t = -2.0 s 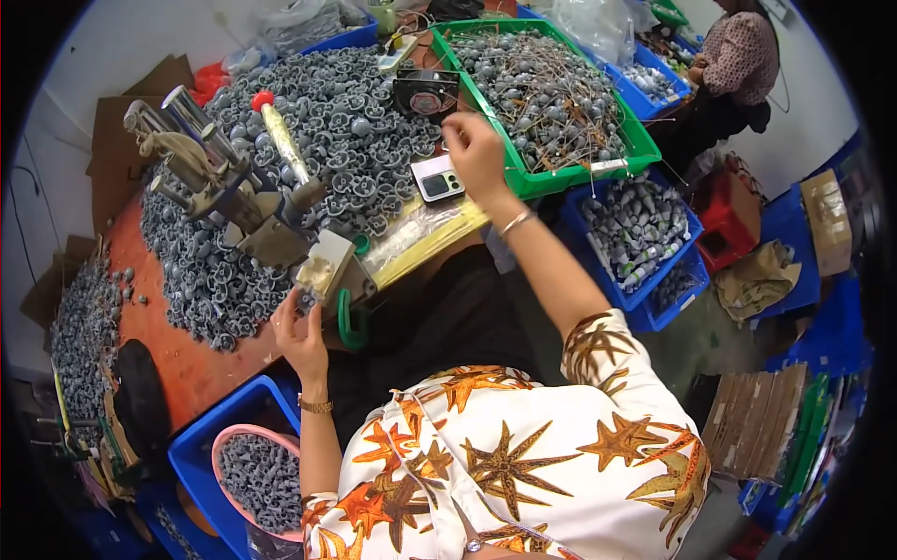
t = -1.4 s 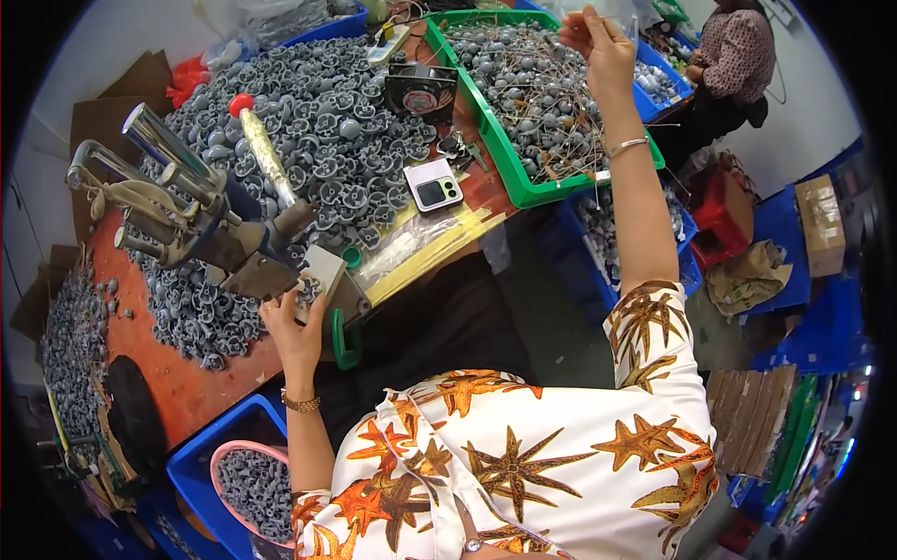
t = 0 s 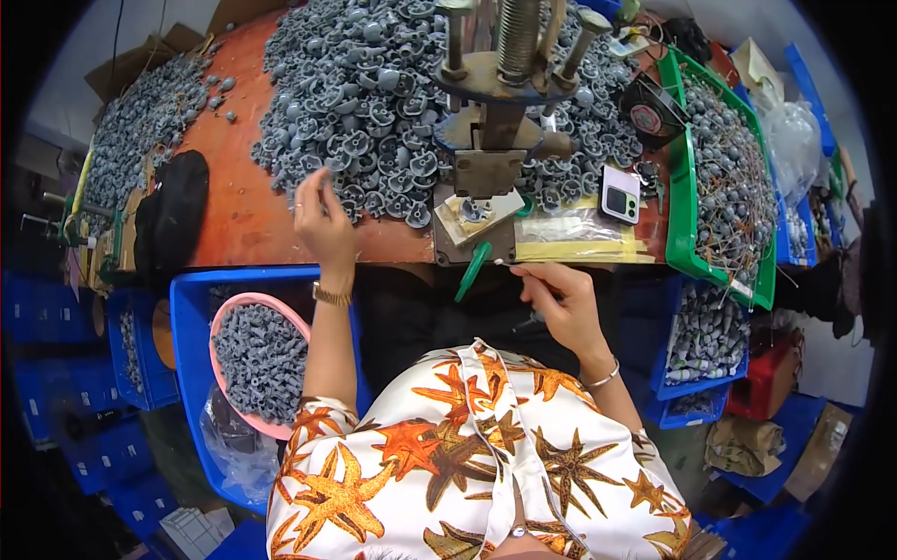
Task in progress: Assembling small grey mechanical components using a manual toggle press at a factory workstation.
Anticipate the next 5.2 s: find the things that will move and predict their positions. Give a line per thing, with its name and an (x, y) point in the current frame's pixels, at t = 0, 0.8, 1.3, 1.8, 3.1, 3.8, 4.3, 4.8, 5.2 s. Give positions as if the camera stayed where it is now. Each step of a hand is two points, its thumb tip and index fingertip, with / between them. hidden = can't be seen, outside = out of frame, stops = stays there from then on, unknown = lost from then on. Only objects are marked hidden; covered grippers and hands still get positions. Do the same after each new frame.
press lever with red knob: (538, 61) (538, 61) (538, 61) (538, 61) (538, 61) (538, 61) (538, 61) (531, 25) (542, 247)
grey plastic half shell: (474, 211) (474, 211) (474, 211) (474, 211) hidden (467, 211) (459, 205) (460, 210) (435, 192)
grey ball on cord: (537, 316) (498, 260) (506, 271) (482, 255) (479, 283) (478, 276) (481, 260) stops
grey plastic half shell: (324, 179) (468, 231) (495, 268) hidden (454, 240) (466, 215) (454, 207) (452, 211) (429, 193)
left hand: (327, 183)/(326, 168) (460, 237)/(470, 224) (483, 271)/(503, 255) (397, 233)/(420, 220) (455, 252)/(453, 236) (458, 224)/(460, 211) (447, 220)/(451, 207) (446, 224)/(448, 212) (433, 211)/(441, 197)
right hand: (528, 277)/(520, 275) (508, 261)/(523, 274) (506, 268)/(501, 290) (492, 255)/(492, 251) (468, 245)/(469, 226) (473, 232)/(481, 204) (512, 193)/(512, 171) outside (505, 318)/(541, 311)

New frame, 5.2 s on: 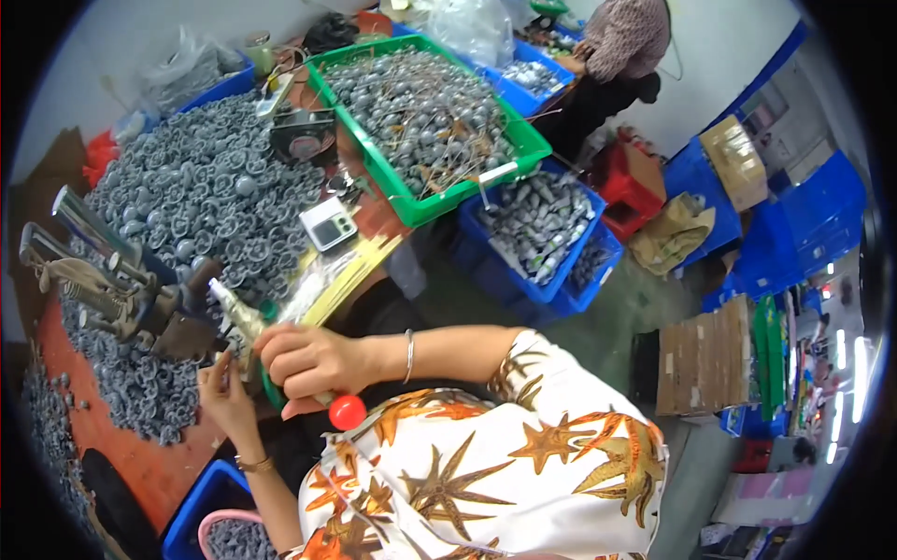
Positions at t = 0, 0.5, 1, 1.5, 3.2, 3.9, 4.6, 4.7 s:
press lever with red knob: (273, 347) (180, 221) stops
grey plastic half shell: (224, 356) (263, 393) hidden hidden hidden hidden hidden hidden
grey plastic half shell: (224, 358) (265, 396) hidden hidden hidden hidden hidden hidden
grey plastic half shell: hidden hidden hidden hidden (193, 406) (231, 381) (244, 348) (244, 348)
grey ball on cord: hidden hidden hidden (458, 89) hidden (323, 371) (326, 363) (325, 359)
left hand: (238, 367)/(233, 354) (283, 405)/(296, 411) (68, 439)/(65, 411) (228, 387)/(224, 386) (199, 393)/(191, 391) (244, 365)/(231, 360) (194, 396)/(185, 391) (189, 401)/(180, 396)
right hand: (290, 415)/(307, 389) (284, 243)/(283, 239) (483, 76)/(479, 77) (459, 87)/(458, 86) (547, 15)/(542, 0) (327, 353)/(325, 354) (316, 347)/(319, 349) (315, 347)/(318, 349)

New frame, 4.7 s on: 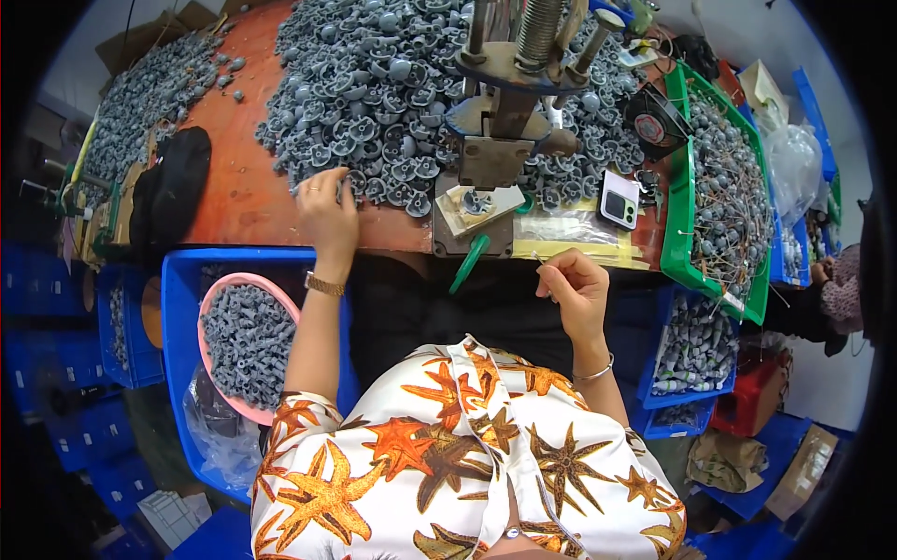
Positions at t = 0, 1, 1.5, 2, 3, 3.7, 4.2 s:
grey ball on cord: (542, 284) (484, 250) (492, 255) (489, 262) hidden (476, 261) hidden
grey plastic half shell: (345, 183) (430, 218) (478, 239) (478, 242) (481, 245) (470, 247) (462, 234)
left hand: (357, 180)/(353, 169) (429, 227)/(432, 214) (465, 244)/(472, 228) (469, 246)/(475, 235) (468, 254)/(478, 241) (456, 252)/(461, 244) (455, 250)/(454, 224)
right hand: (546, 268)/(545, 272) (502, 262)/(509, 264) (494, 265)/(506, 271) (493, 272)/(505, 278) (485, 263)/(489, 269) (495, 238)/(485, 251) (480, 236)/(479, 231)

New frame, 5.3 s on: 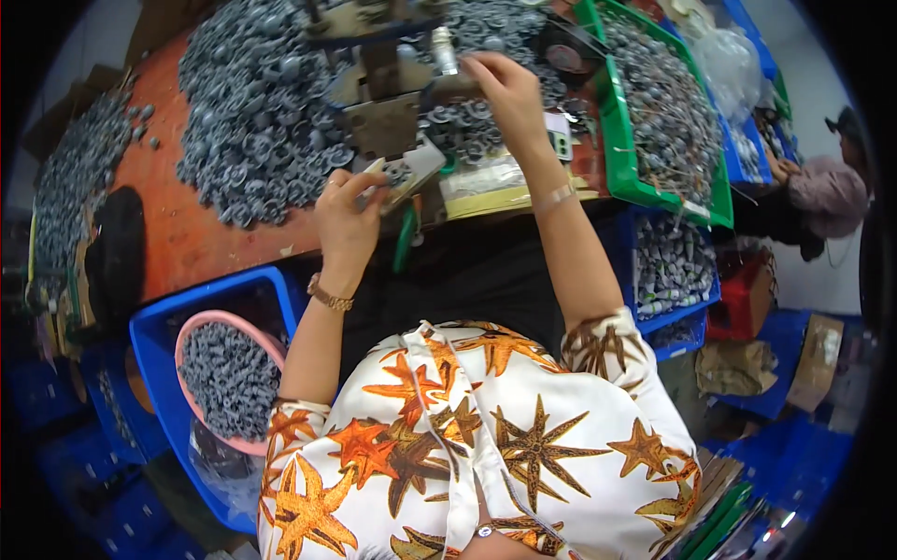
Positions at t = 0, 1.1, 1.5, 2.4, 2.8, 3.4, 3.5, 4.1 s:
grey plastic half shell: (392, 175) (377, 224) hidden hidden hidden hidden hidden hidden
grey plastic half shell: (388, 178) (375, 228) hidden hidden hidden hidden hidden hidden
grey plastic half shell: hidden hidden hidden (226, 188) (394, 177) stops
grey ball on cord: hidden hidden hidden hidden (511, 226) (497, 276) (482, 263) (423, 220)
grey plastic half shell: hidden hidden hidden hidden hidden (224, 166) (223, 167) (379, 198)
left hand: (383, 190)/(382, 178) (307, 218)/(326, 234) (184, 184)/(179, 175) (227, 191)/(231, 174) (401, 188)/(389, 168) (235, 159)/(221, 157) (234, 158)/(221, 156) (367, 206)/(363, 183)
right hand: (466, 62)/(458, 64) (680, 93)/(690, 101) (684, 104)/(694, 107) (751, 63)/(744, 63) (641, 154)/(625, 134) (481, 226)/(481, 246) (469, 231)/(464, 246) (426, 223)/(443, 233)

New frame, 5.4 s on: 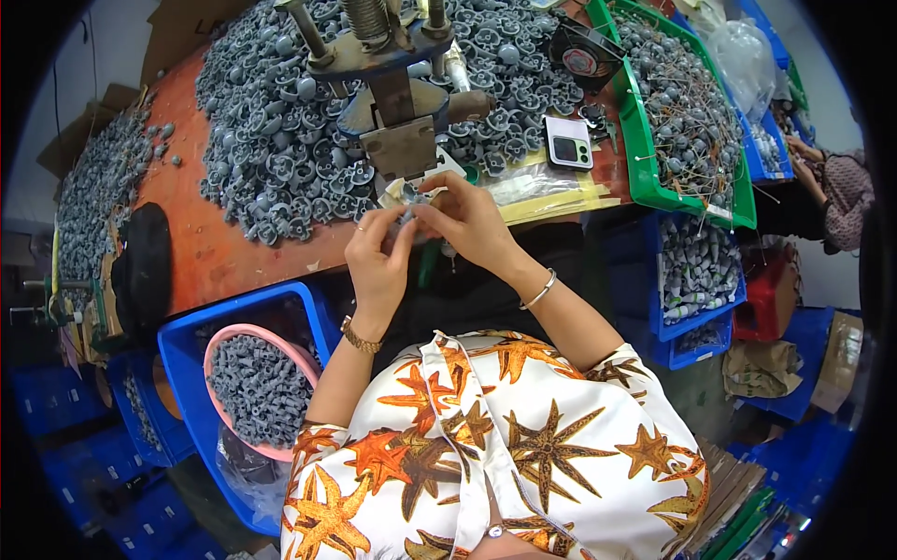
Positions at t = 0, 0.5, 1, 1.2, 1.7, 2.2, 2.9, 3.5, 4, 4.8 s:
press lever with red knob: (454, 60) (454, 60) (443, 21) (510, 232) (437, 29) stops
grey plastic half shell: (413, 189) (417, 190) (408, 192) (410, 193) (457, 287) hidden hidden hidden hidden hidden
grey plastic half shell: (411, 204) (413, 200) (402, 195) (403, 195) (448, 291) hidden hidden hidden hidden hidden
left hand: (416, 226)/(409, 212) (414, 204)/(408, 189) (403, 204)/(398, 190) (406, 206)/(402, 192) (424, 268)/(434, 286) (156, 219)/(170, 204) (255, 209)/(262, 203) (299, 202)/(300, 197) (273, 171)/(261, 163) (295, 183)/(294, 171)
right hand: (421, 210)/(425, 201) (439, 207)/(445, 203) (431, 1)/outside (480, 225)/(502, 180) (691, 57)/(688, 59) (741, 79)/(735, 86) (797, 79)/(775, 59) (778, 83)/(772, 67) (765, 86)/(757, 78) (725, 75)/(719, 75)

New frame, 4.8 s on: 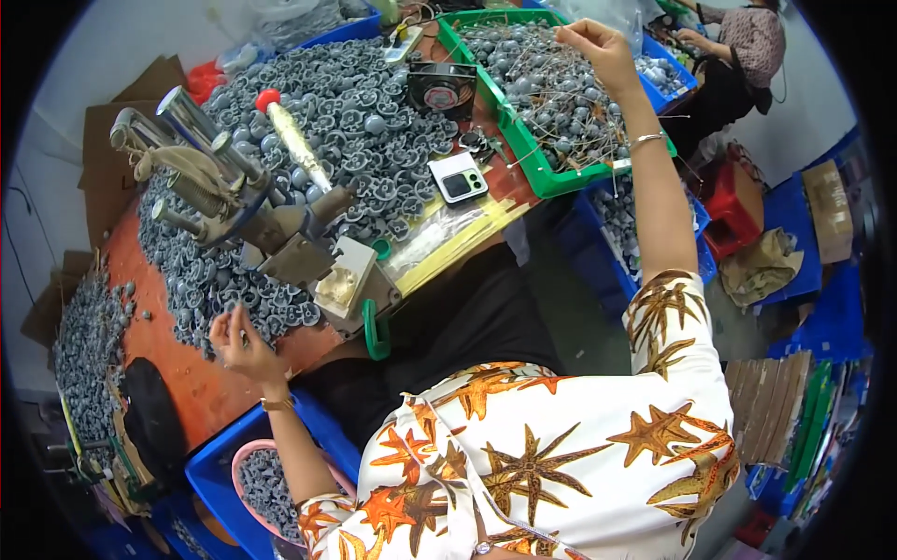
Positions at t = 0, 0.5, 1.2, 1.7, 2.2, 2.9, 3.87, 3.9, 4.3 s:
grey plastic half shell: (233, 307) (335, 275) (337, 285) stops
grey ball on cord: hidden (608, 80) (406, 345) (426, 335) (428, 350) (349, 309) (429, 313) (428, 314) (360, 294)
grey plastic half shell: hidden hidden hidden hidden (208, 288) (307, 297) (372, 281) (369, 285) (353, 294)
left hand: (245, 313)/(240, 303) (350, 287)/(344, 281) (323, 300)/(316, 292) (220, 291)/(213, 290) (213, 296)/(204, 289) (310, 309)/(296, 298) (291, 324)/(272, 318) (305, 324)/(284, 315) (359, 315)/(348, 307)
right hand: (562, 37)/(559, 40) (628, 17)/(621, 20) (512, 276)/(511, 283) (433, 311)/(443, 320) (410, 312)/(419, 320) (353, 308)/(369, 310) (370, 278)/(375, 279) (368, 284)/(373, 283) (357, 300)/(359, 288)

